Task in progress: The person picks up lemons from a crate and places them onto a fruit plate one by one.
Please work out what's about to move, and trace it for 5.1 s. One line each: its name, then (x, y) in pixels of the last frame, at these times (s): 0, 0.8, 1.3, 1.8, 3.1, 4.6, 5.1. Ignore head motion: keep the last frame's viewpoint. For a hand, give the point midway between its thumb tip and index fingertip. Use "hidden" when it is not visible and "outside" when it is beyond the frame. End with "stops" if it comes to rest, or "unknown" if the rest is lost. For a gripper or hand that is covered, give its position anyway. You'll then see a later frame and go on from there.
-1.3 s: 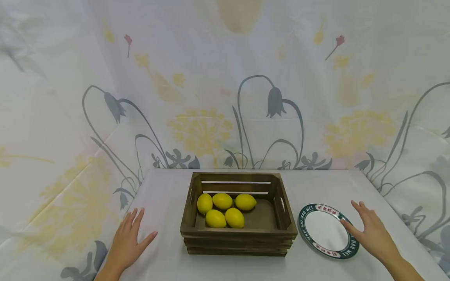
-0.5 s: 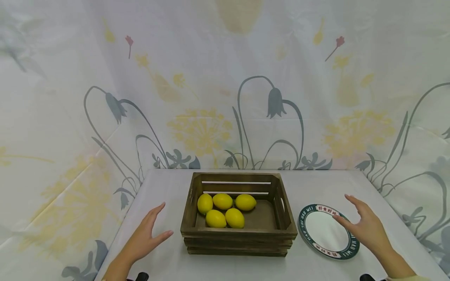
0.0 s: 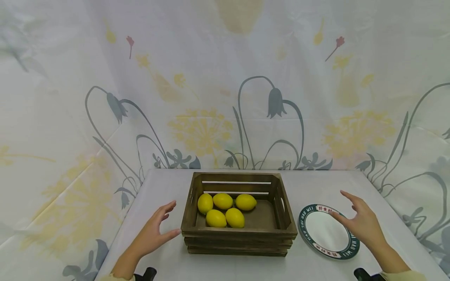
right hand: (336, 201) (325, 191) (317, 183) (305, 177) (275, 164) (245, 184) (244, 197)

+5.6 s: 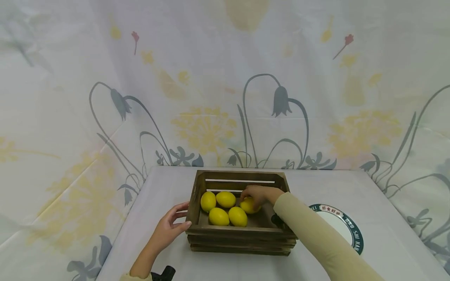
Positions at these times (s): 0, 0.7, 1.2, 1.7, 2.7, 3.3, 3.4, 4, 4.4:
yellow lemon: (250, 205) (245, 204) (243, 194) (247, 183) (262, 179) (277, 184) (279, 185) (293, 186) (301, 188)
right hand: (249, 206) (246, 204) (243, 194) (247, 182) (263, 179) (278, 184) (280, 184) (294, 185) (302, 187)

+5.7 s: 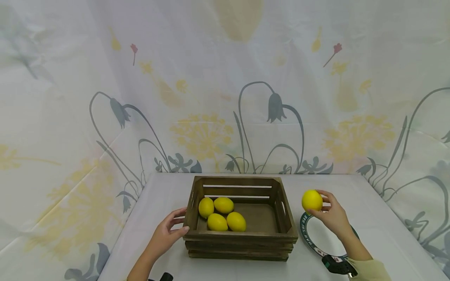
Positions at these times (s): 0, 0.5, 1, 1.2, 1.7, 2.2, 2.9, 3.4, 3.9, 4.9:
yellow lemon: (312, 201) (313, 208) (313, 215) (313, 217) (316, 219) (319, 217) stops
right hand: (314, 200) (315, 206) (315, 212) (313, 214) (318, 214) (326, 211) (324, 193) (319, 180) (310, 175) (290, 167)

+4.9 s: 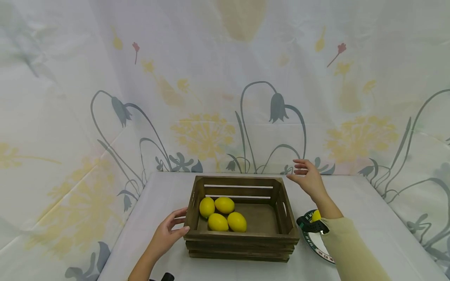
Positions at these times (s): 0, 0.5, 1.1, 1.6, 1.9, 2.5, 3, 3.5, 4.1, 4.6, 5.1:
right hand: (292, 168) (282, 165) (268, 168) (261, 173) (254, 177) (242, 190) (242, 198) (238, 207) (238, 218) stops

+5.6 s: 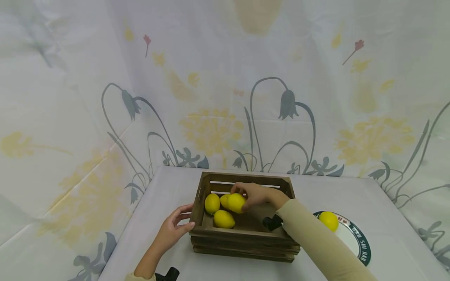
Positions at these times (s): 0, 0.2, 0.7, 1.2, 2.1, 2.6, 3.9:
yellow lemon: (237, 203) (236, 191) (249, 175) (273, 171) (300, 180) (314, 187) (337, 207)
right hand: (239, 202) (238, 191) (251, 175) (275, 172) (303, 180) (316, 186) (338, 204)

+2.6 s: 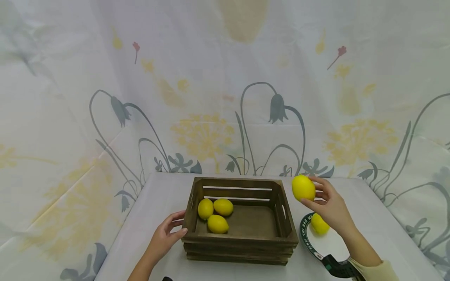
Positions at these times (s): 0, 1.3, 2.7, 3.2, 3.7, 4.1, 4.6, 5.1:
yellow lemon: (303, 188) (326, 207) (335, 229) stops
right hand: (306, 188) (328, 204) (335, 224) (338, 223) (340, 213) (334, 201) (320, 184) (304, 174)

